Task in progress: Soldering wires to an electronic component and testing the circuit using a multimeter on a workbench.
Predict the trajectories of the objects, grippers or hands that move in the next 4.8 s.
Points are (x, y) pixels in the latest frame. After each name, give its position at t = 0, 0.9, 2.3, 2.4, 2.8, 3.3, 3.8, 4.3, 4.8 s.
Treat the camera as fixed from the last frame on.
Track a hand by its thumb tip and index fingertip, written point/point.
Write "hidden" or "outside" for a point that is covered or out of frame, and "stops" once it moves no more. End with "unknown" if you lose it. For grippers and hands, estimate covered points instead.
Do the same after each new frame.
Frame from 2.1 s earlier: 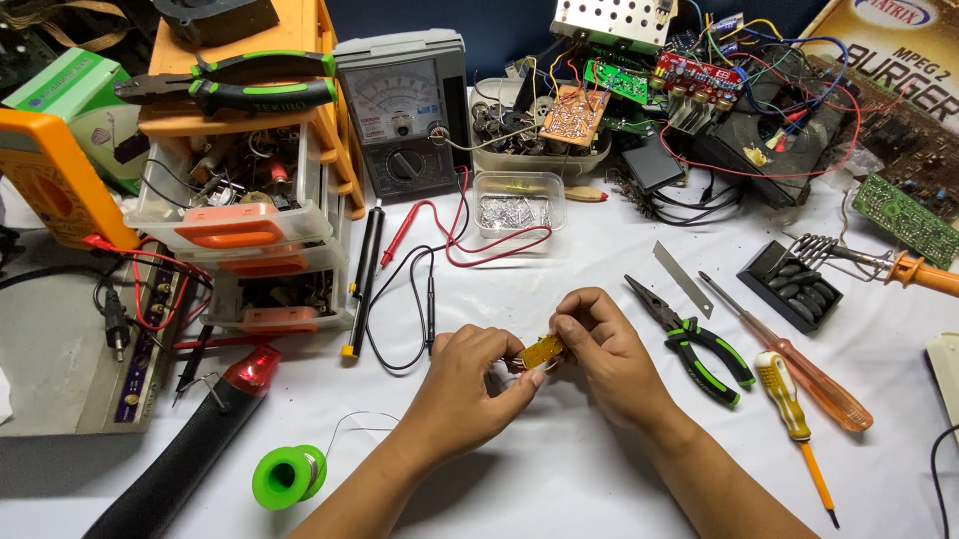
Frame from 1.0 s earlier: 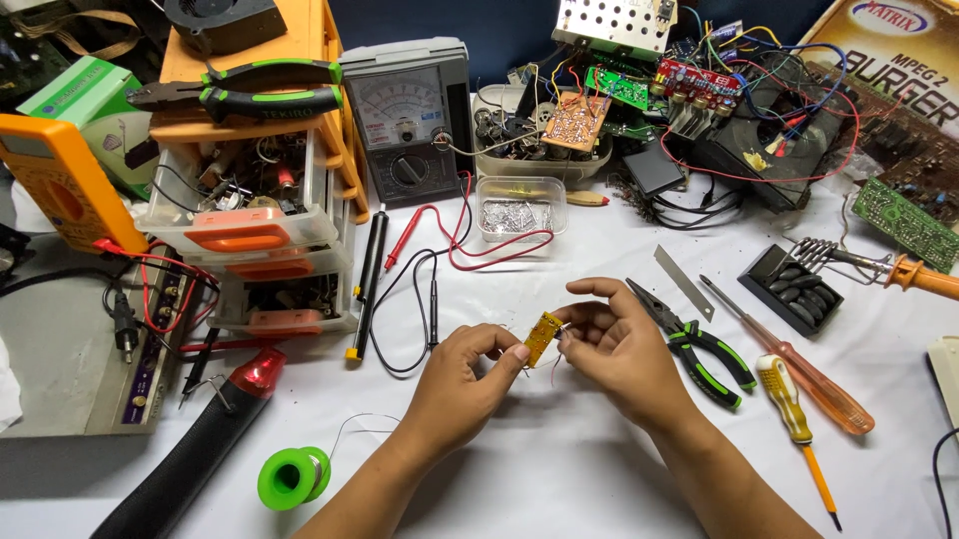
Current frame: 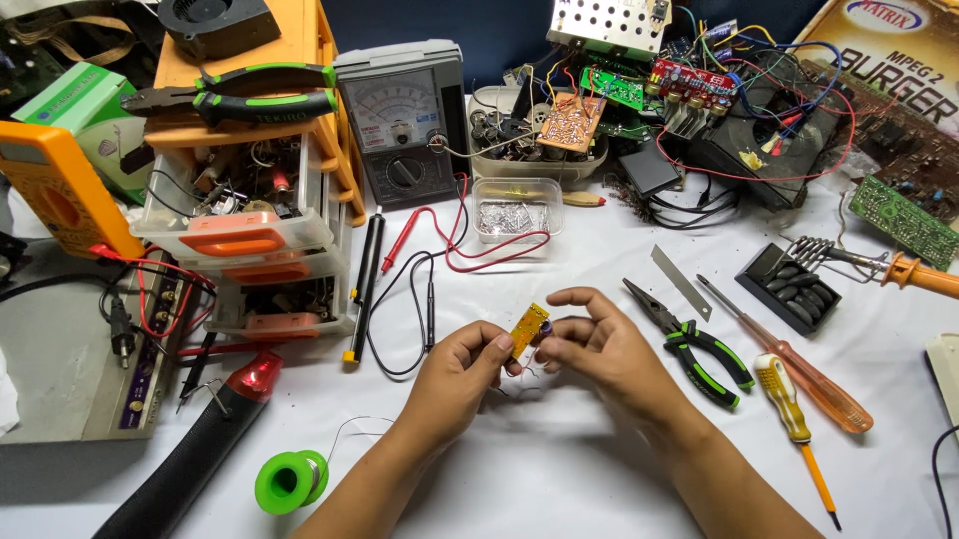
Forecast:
small yellow circuit board with wires: (527, 329) (524, 340) (528, 314) (526, 308) (519, 301) (519, 301) (521, 308) (523, 322) (532, 332)
green and black needle-nose pliers: (685, 338) (685, 338) (685, 338) (685, 338) (684, 339) (684, 339) (582, 376) (550, 365) (552, 370)
left hand: (509, 340)/(519, 357) (519, 359)/(518, 373) (520, 383)/(503, 324) (518, 380)/(499, 319) (511, 369)/(495, 310) (498, 334)/(494, 320) (508, 343)/(503, 336) (518, 368)/(513, 364) (516, 373)/(516, 370)
right hand: (542, 347)/(547, 298) (571, 345)/(534, 266) (546, 312)/(515, 283) (548, 312)/(515, 277) (624, 317)/(610, 277) (679, 361)/(695, 316) (589, 402)/(583, 353) (552, 390)/(547, 336) (534, 322)/(529, 312)

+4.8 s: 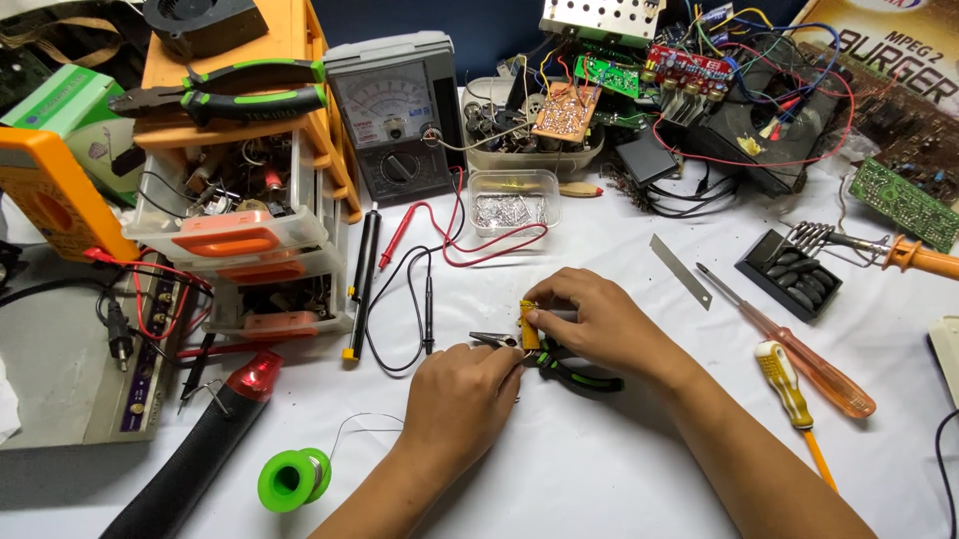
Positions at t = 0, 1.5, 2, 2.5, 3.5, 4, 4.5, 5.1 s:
small yellow circuit board with wires: (529, 325) (522, 332) (523, 332) (524, 334) (520, 355) (530, 342) (520, 342) (519, 343)
left hand: (514, 366)/(514, 364) (513, 377)/(506, 374) (474, 353)/(479, 341) (474, 346)/(482, 317) (465, 335)/(472, 329) (466, 347)/(475, 335) (464, 355)/(467, 346) (472, 356)/(469, 338)
right hand: (531, 315)/(526, 305) (527, 327)/(527, 314) (528, 329)/(528, 312) (531, 330)/(531, 315) (528, 354)/(531, 351) (540, 333)/(540, 328) (530, 318)/(527, 318) (527, 317)/(522, 310)

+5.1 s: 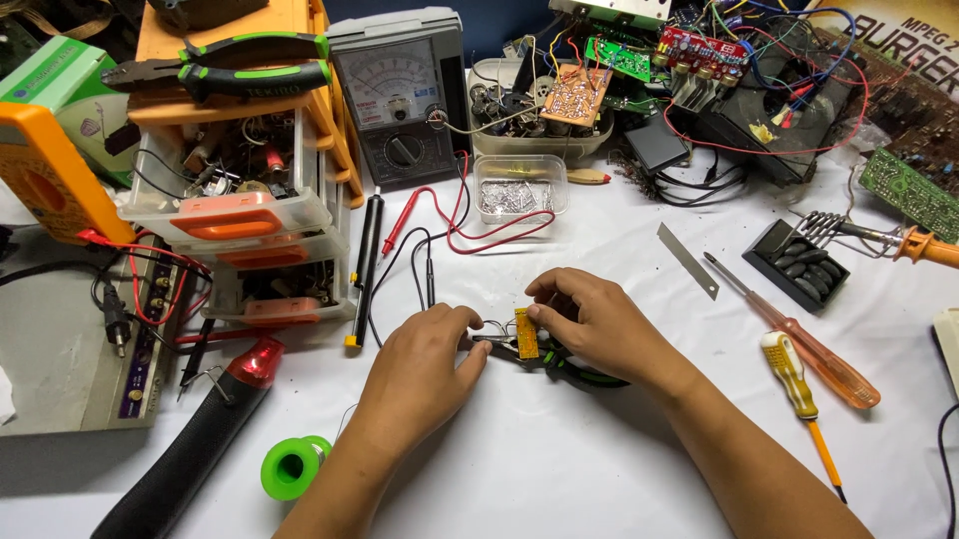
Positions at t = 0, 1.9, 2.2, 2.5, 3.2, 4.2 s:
orange soldering iron: (916, 244) hidden (759, 396) (711, 401) (674, 417) (649, 415)
green solder wire spool: (294, 467) (294, 467) (327, 448) (373, 432) (363, 390) (363, 390)
left hand: (480, 344)/(477, 327) (391, 417)/(384, 433) (463, 383)/(461, 384) (503, 363)/(503, 360) (504, 361)/(497, 363) (505, 358)/(522, 340)
right hand: (536, 306)/(530, 299) outside (799, 414)/(785, 385) (748, 413)/(732, 391) (709, 431)/(699, 417) (680, 424)/(676, 414)

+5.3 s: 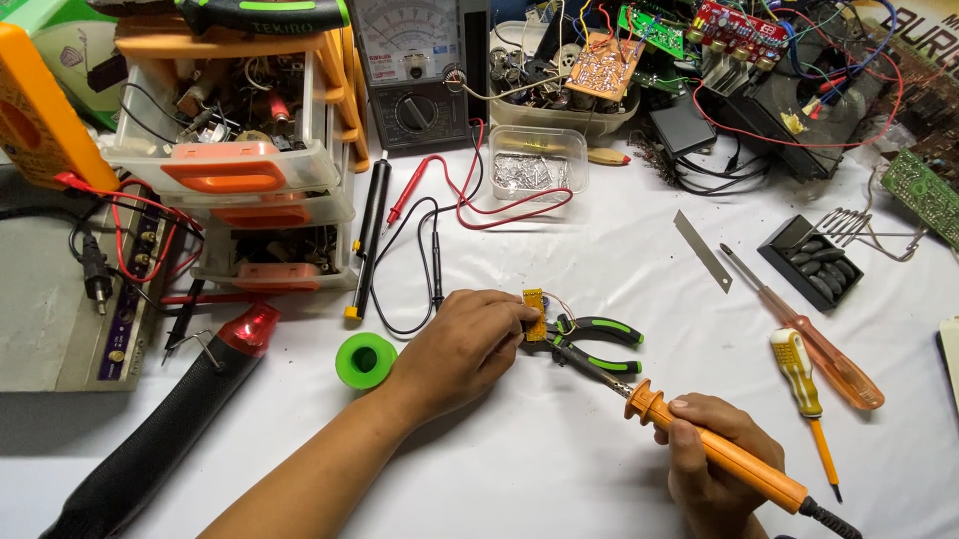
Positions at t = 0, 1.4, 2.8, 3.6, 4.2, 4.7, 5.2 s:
left hand: (515, 336)/(534, 320) (513, 337)/(532, 321) (512, 338)/(532, 319) (513, 340)/(517, 337) (512, 339)/(513, 340) (511, 339)/(515, 338) (508, 312)/(505, 314)

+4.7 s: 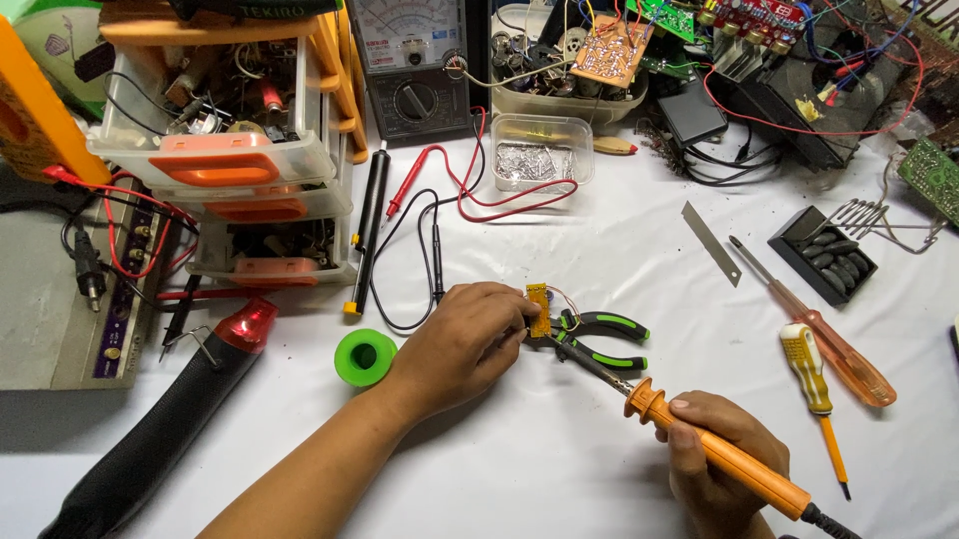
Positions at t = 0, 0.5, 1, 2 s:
left hand: (513, 336)/(517, 335) (509, 309)/(507, 311) (493, 311)/(495, 310) (493, 315)/(492, 311)

